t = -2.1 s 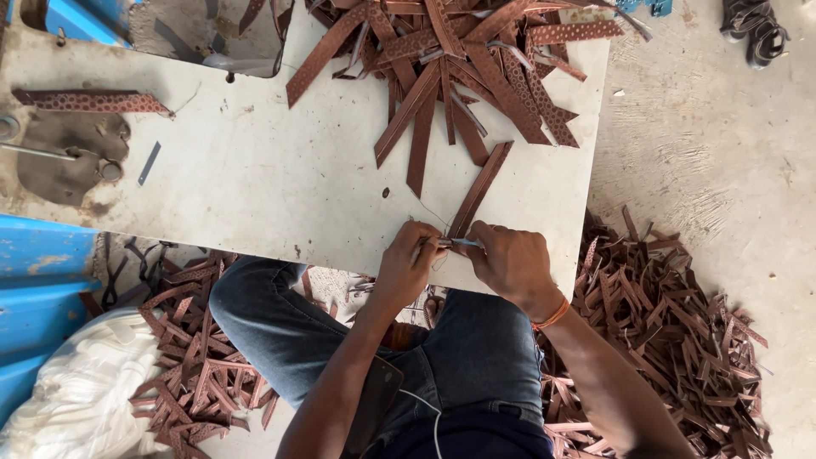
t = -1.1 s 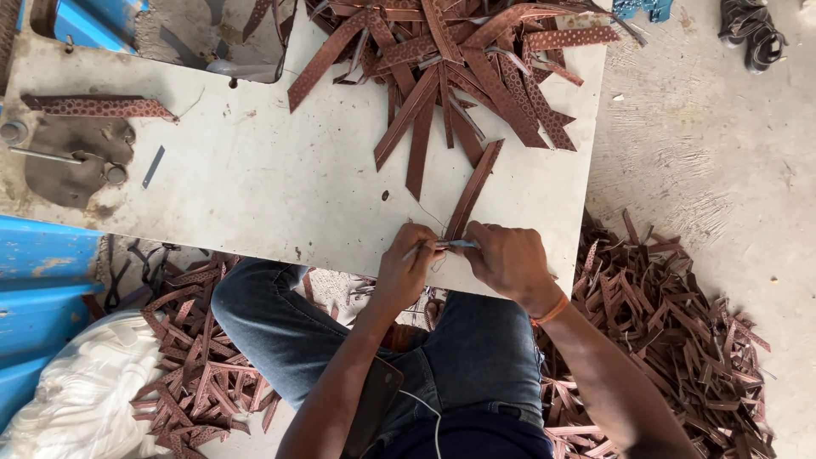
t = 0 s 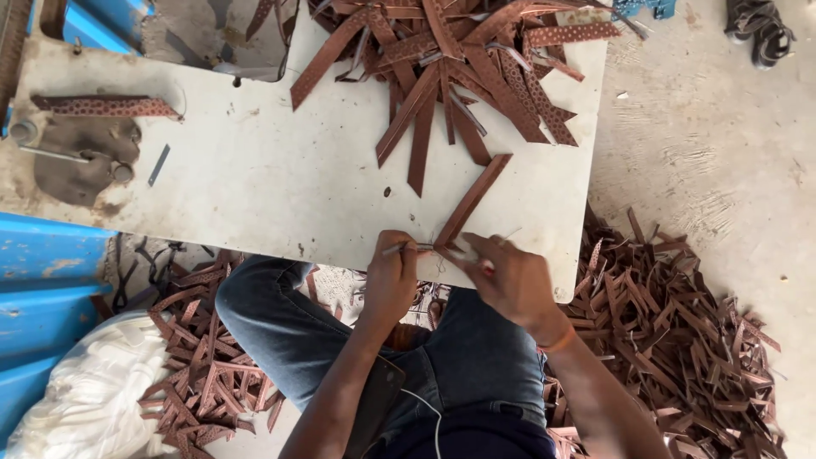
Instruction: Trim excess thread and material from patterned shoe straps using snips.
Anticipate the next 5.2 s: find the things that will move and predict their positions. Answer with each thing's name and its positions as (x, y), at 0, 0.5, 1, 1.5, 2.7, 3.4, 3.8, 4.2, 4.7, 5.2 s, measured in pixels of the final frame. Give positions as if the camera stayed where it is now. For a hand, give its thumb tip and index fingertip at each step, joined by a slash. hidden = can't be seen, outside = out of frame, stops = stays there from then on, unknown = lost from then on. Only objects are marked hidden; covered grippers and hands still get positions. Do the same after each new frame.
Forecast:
small metal thread snips: (456, 255) (452, 251) (455, 251) (499, 267) (516, 261) (494, 255) (493, 252) (490, 263) (480, 260) (477, 257)
brown V-shaped shoe strap: (464, 212) (465, 212) (466, 212) (494, 215) hidden hidden hidden hidden hidden hidden
thin grey-brown strip of strap material: (400, 247) (399, 253) (399, 255) (293, 290) hidden hidden hidden hidden hidden hidden
brown V-shaped shoe strap: (405, 116) (405, 116) (405, 116) (405, 116) (433, 140) (457, 225) (481, 210) stops
left hand: (416, 249)/(414, 256) (414, 252)/(414, 252) (416, 256)/(416, 257) (317, 286)/(334, 277) (426, 168)/(411, 167) (439, 252)/(429, 246) (457, 251)/(455, 239) (452, 240)/(454, 242) (453, 241)/(453, 242) (458, 245)/(457, 241)
right hand: (464, 259)/(470, 238) (448, 255)/(451, 241) (448, 258)/(449, 242) (491, 271)/(493, 255) (495, 254)/(495, 248) (477, 254)/(486, 237) (464, 256)/(463, 243) (483, 263)/(489, 245) (481, 266)/(479, 248) (477, 257)/(477, 251)

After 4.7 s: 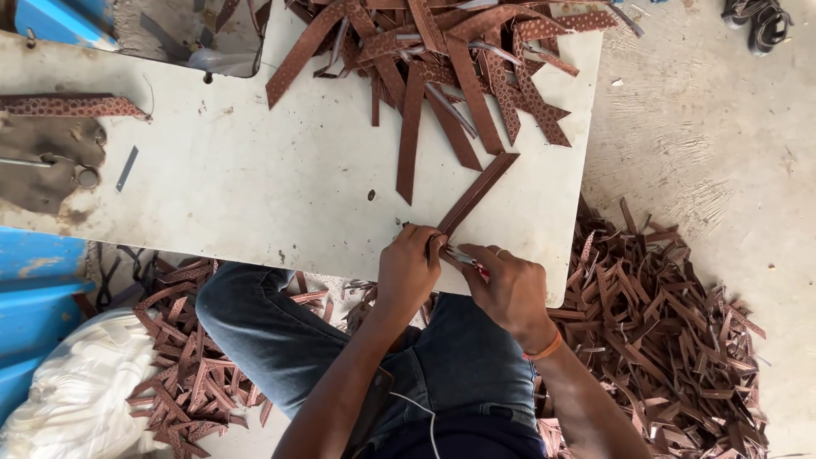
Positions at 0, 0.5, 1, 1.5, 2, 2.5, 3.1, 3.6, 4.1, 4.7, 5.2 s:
left hand: (438, 238)/(438, 239) (443, 242)/(442, 238) (440, 233)/(439, 235) (438, 236)/(440, 237) (440, 243)/(440, 238) (434, 238)/(438, 237) (438, 238)/(439, 240) (433, 237)/(437, 239) (432, 236)/(437, 239) (431, 240)/(433, 240) (423, 238)/(421, 238)
right hand: (467, 265)/(465, 247) (463, 255)/(463, 248) (461, 260)/(467, 249) (464, 256)/(466, 251) (461, 254)/(461, 244) (463, 258)/(465, 248) (459, 255)/(461, 249) (454, 257)/(460, 251) (459, 254)/(463, 243) (451, 254)/(463, 250) (461, 259)/(460, 243)

